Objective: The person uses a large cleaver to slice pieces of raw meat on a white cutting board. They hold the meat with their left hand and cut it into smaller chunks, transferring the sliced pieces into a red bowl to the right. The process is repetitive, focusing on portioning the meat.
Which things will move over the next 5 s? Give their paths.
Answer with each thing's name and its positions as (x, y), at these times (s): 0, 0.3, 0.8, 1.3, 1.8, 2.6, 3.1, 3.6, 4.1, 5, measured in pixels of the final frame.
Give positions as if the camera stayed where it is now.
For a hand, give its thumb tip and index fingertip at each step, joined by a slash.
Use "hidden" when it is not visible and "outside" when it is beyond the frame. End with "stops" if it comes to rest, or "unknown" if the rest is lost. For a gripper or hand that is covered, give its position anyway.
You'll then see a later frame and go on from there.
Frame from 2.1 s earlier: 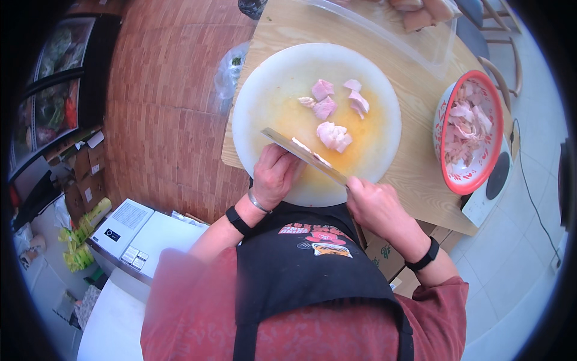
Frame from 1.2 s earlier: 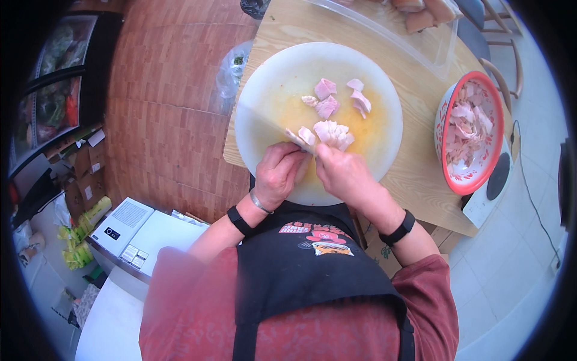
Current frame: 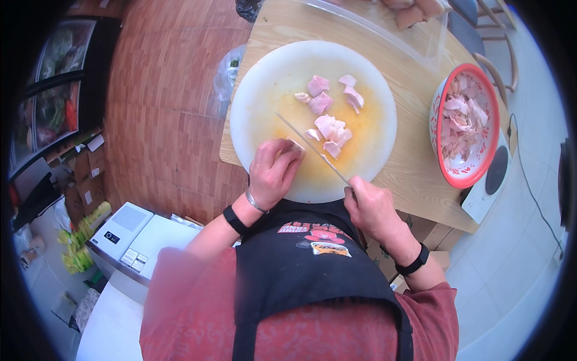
steel cleaver: (313, 149) (306, 163) (303, 161) (301, 155) (284, 117) (301, 132) (269, 141) (300, 160) (291, 146) (300, 165)
small piece of pork: (294, 147) (289, 151) (289, 151) (291, 149) (294, 148) (292, 149) (288, 152) (287, 155) (290, 153) (285, 158)
left hand: (295, 161)/(297, 152) (290, 163)/(294, 153) (291, 163)/(294, 155) (293, 162)/(296, 154) (293, 164)/(298, 155) (289, 166)/(294, 159) (290, 166)/(294, 158) (290, 168)/(293, 159) stops
right hand: (349, 191)/(353, 190) (349, 203)/(352, 199) (345, 200)/(348, 195) (343, 193)/(346, 189) (318, 164)/(320, 158) (334, 178)/(337, 173) (317, 174)/(321, 171) (343, 196)/(347, 192) (336, 185)/(339, 180) (345, 201)/(348, 196)

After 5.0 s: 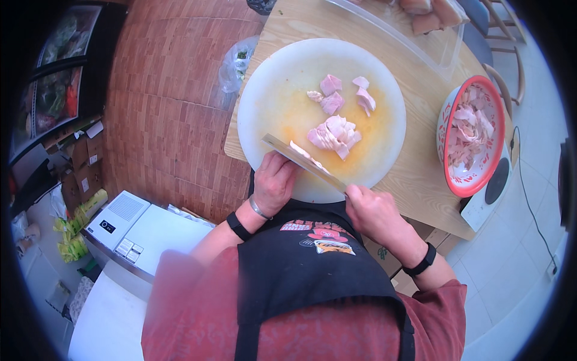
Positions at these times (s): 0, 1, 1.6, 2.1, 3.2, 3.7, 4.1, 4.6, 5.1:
steel cleaver: (307, 163) (288, 119) (279, 131) (293, 158) (296, 163) (306, 167) (286, 131) (278, 152) (306, 167)
right hand: (350, 203)/(353, 198) (321, 163)/(327, 160) (317, 168)/(321, 164) (339, 193)/(342, 189) (340, 200)/(344, 196) (351, 205)/(354, 200) (321, 173)/(324, 168) (323, 182)/(327, 179) (348, 203)/(352, 198)

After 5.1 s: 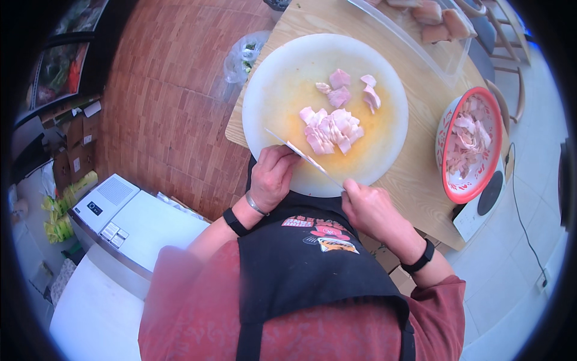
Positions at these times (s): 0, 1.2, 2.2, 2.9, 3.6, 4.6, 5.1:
steel cleaver: (307, 159) (307, 159) (309, 162) (309, 160) (283, 144) (299, 149) (282, 131)
right hand: (346, 198)/(350, 194) (348, 199)/(352, 194) (348, 200)/(354, 195) (348, 199)/(354, 194) (322, 180)/(324, 172) (336, 187)/(341, 182) (314, 172)/(315, 160)

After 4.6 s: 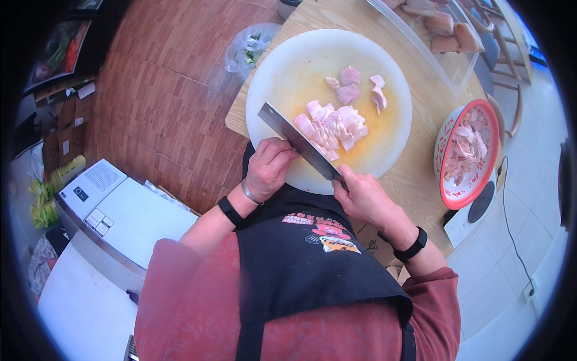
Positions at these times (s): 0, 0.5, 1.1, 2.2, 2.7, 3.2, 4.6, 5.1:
steel cleaver: (300, 143) (284, 124) (306, 125) (396, 93) (386, 136) (334, 111) (427, 167) (419, 152)
pile of pork slices: (332, 128) (332, 128) (338, 125) (339, 127) (331, 118) (331, 110) (466, 145) (466, 145)
left hand: (289, 157)/(295, 153) (287, 161)/(293, 156) (279, 153)/(287, 148) (323, 135)/(327, 119) (328, 146)/(337, 94) (350, 139)/(350, 99) (374, 8)/outside outside
right hand: (336, 185)/(341, 179) (313, 168)/(315, 155) (336, 175)/(338, 164) (404, 139)/(407, 134) (379, 175)/(377, 169) (324, 160)/(319, 156) (400, 206)/(399, 203) (393, 194)/(391, 191)

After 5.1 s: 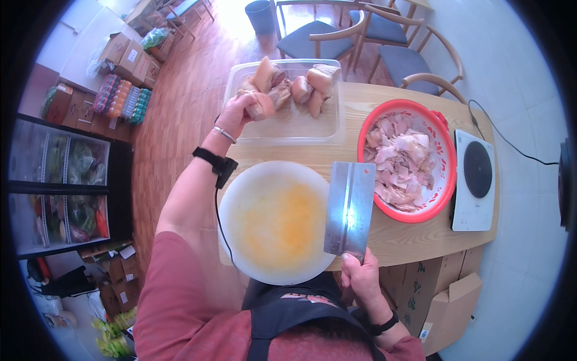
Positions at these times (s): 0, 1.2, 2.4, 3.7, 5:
steel cleaver: (350, 208) (296, 220) (284, 225) (300, 214) (281, 243)
pork belly chunk: (259, 106) (275, 224) (278, 223) (275, 235) (265, 237)
left hand: (252, 97)/(259, 95) (279, 229)/(269, 218) (280, 228)/(271, 224) (279, 229)/(271, 215) (273, 242)/(274, 232)
right hand: (345, 255)/(345, 253) (318, 259)/(320, 256) (315, 255)/(319, 251) (330, 240)/(330, 234) (324, 266)/(321, 261)

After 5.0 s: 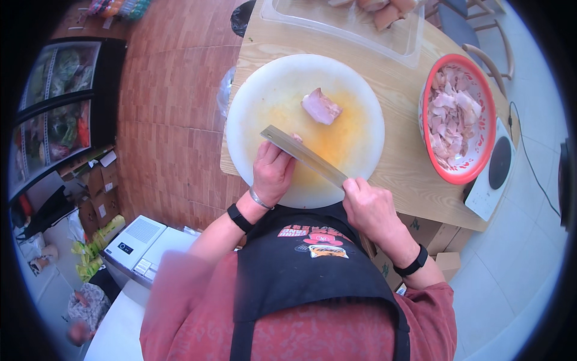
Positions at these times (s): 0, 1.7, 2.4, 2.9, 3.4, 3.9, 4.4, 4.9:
steel cleaver: (304, 157) (295, 140) (299, 149) (293, 114) (301, 157) (294, 116) (298, 157) (298, 136)
left hand: (293, 155)/(299, 142) (295, 156)/(297, 148) (294, 157)/(296, 149) stops
right hand: (349, 197)/(348, 190) (337, 179)/(339, 175) (341, 187)/(342, 182) (323, 161)/(326, 157) (343, 199)/(344, 193) (323, 163)/(323, 157) (340, 197)/(341, 192) (334, 177)/(336, 173)

